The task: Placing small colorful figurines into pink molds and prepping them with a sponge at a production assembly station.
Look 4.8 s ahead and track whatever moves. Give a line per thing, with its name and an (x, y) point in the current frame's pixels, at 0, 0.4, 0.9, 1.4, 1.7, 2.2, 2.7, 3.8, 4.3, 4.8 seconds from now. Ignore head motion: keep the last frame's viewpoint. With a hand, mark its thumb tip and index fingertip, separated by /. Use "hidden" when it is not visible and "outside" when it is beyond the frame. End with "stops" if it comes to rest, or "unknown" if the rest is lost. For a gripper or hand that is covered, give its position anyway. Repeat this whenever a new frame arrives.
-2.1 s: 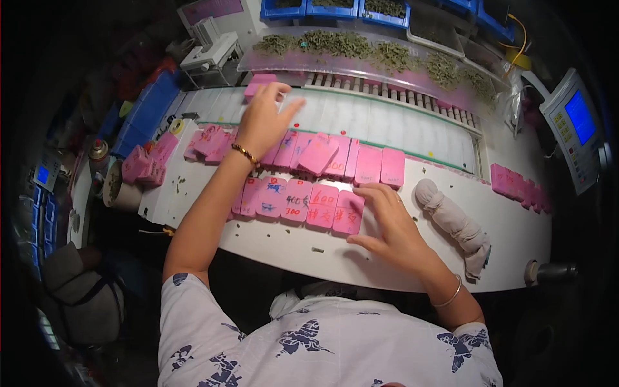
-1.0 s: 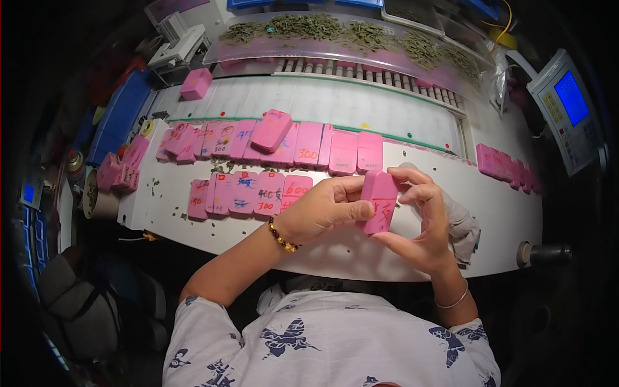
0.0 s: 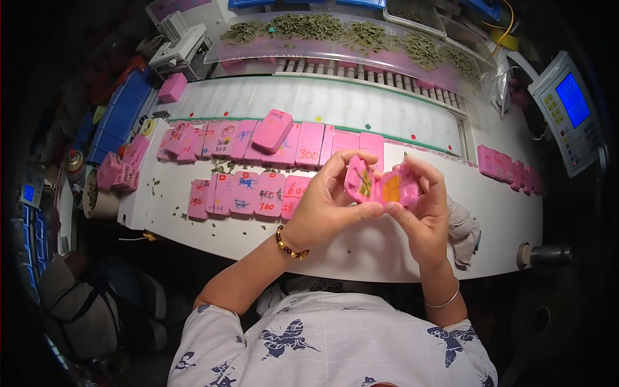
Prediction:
pink hinged mold with red writing and yellow cavity: (381, 185) (357, 194) (357, 200) (360, 209) (365, 205) (363, 208) (367, 213) (364, 213) (363, 210) (358, 196)
small olive-green molded piece: (365, 181) (357, 176) (359, 184) (361, 193) (362, 198) (359, 203) (360, 208) hidden hidden (354, 193)
left hand: (379, 203)/(370, 154) (339, 148)/(358, 160) (351, 161)/(351, 170) (365, 168)/(356, 186) (365, 159)/(364, 181) (361, 167)/(365, 179) (362, 178)/(368, 179) (363, 175)/(361, 197) (360, 172)/(362, 190) (349, 160)/(361, 171)
right hand: (386, 206)/(406, 161) (343, 239)/(356, 218) (363, 224)/(373, 200) (382, 199)/(381, 189) (381, 194)/(383, 179) (379, 199)/(380, 185) (381, 207)/(384, 194) (375, 211)/(368, 198) (380, 206)/(370, 193) (376, 195)/(385, 177)

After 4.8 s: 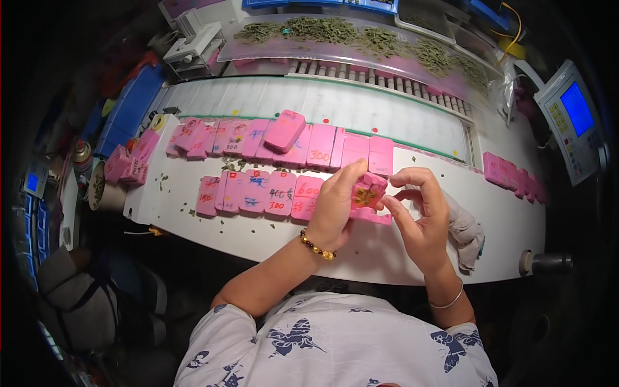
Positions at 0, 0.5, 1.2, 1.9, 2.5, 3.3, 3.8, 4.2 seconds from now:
pink hinged mold with red writing and yellow cavity: (368, 198) (374, 204) (364, 202) (369, 216) (370, 211) (372, 207) (350, 211) (365, 225)
small pink mold insert: hidden hidden hidden hidden hidden hidden (399, 177) (388, 205)
small olive-green molded piece: (365, 195) (371, 201) (362, 195) hidden hidden hidden (405, 181) (385, 196)
left hand: (361, 162)/(372, 173) (374, 172)/(375, 184) (352, 162)/(365, 173) (371, 177)/(367, 193) (370, 165)/(367, 166) (370, 163)/(368, 165) (358, 153)/(365, 162) (382, 188)/(382, 182)
right hand: (386, 197)/(396, 180) (386, 196)/(389, 183) (374, 207)/(388, 184) (376, 214)/(378, 202) (374, 214)/(379, 194) (384, 204)/(392, 201) (417, 185)/(429, 180) (397, 196)/(406, 186)

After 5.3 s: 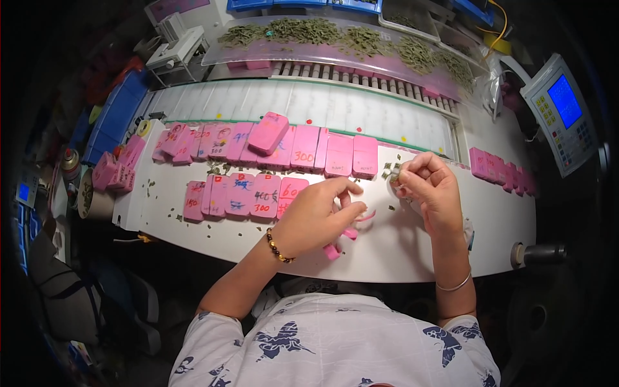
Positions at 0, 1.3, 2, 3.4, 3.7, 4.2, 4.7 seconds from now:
pink hinged mold with red writing and yellow cavity: (340, 241) hidden (332, 271) (340, 237) (341, 243) (340, 236) (342, 228)
small olive-green molded piece: (392, 171) (354, 219) (342, 235) (359, 195) (364, 181) (355, 193) (342, 195)
left hand: (361, 208)/(356, 197) (348, 225)/(341, 218) (338, 246)/(333, 239) (349, 199)/(347, 195) (353, 210)/(352, 182) (349, 197)/(346, 194) (344, 201)/(342, 195)
right hand: (405, 172)/(411, 166) (364, 224)/(367, 219) (352, 244)/(355, 239) (370, 199)/(370, 192) (378, 179)/(377, 184) (365, 197)/(368, 194) (363, 188)/(361, 194)

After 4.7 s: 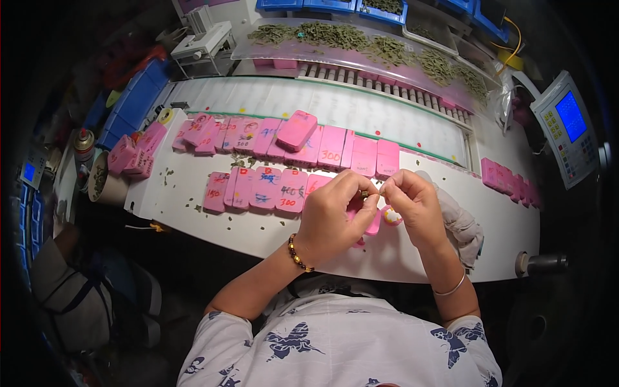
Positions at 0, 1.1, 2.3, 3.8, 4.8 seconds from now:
pink hinged mold with red writing and yellow cavity: (367, 224) (85, 178) (373, 184) (369, 177) (346, 185)
rolled gray cloth dabber: (457, 219) (457, 219) (457, 219) (410, 229) (440, 227)
left hand: (370, 199)/(369, 193) (70, 153)/(73, 147) (366, 133)/(401, 163) (345, 149)/(371, 137) (314, 139)/(349, 150)
right hand: (386, 188)/(385, 194) (403, 191)/(400, 186) (427, 212)/(428, 187) (406, 249)/(378, 220) (422, 241)/(401, 218)

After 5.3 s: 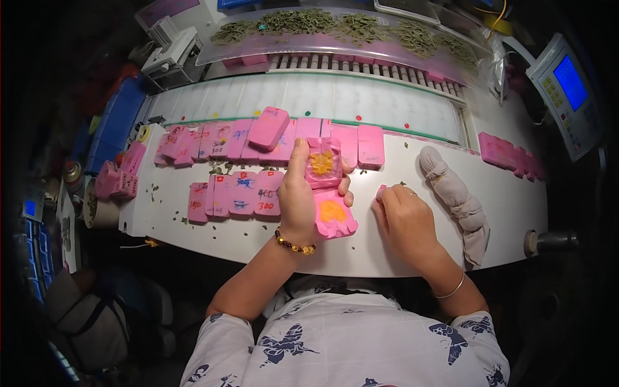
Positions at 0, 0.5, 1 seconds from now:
pink hinged mold with red writing and yellow cavity: (328, 190) (342, 197) (347, 198)
small pink mold insert: (381, 193) (425, 155) (438, 150)
left hand: (296, 140)/(334, 152) (316, 144)/(352, 161) (324, 146)/(356, 166)
right hand: (378, 207)/(384, 208) (437, 171)/(437, 167) (442, 150)/(443, 148)

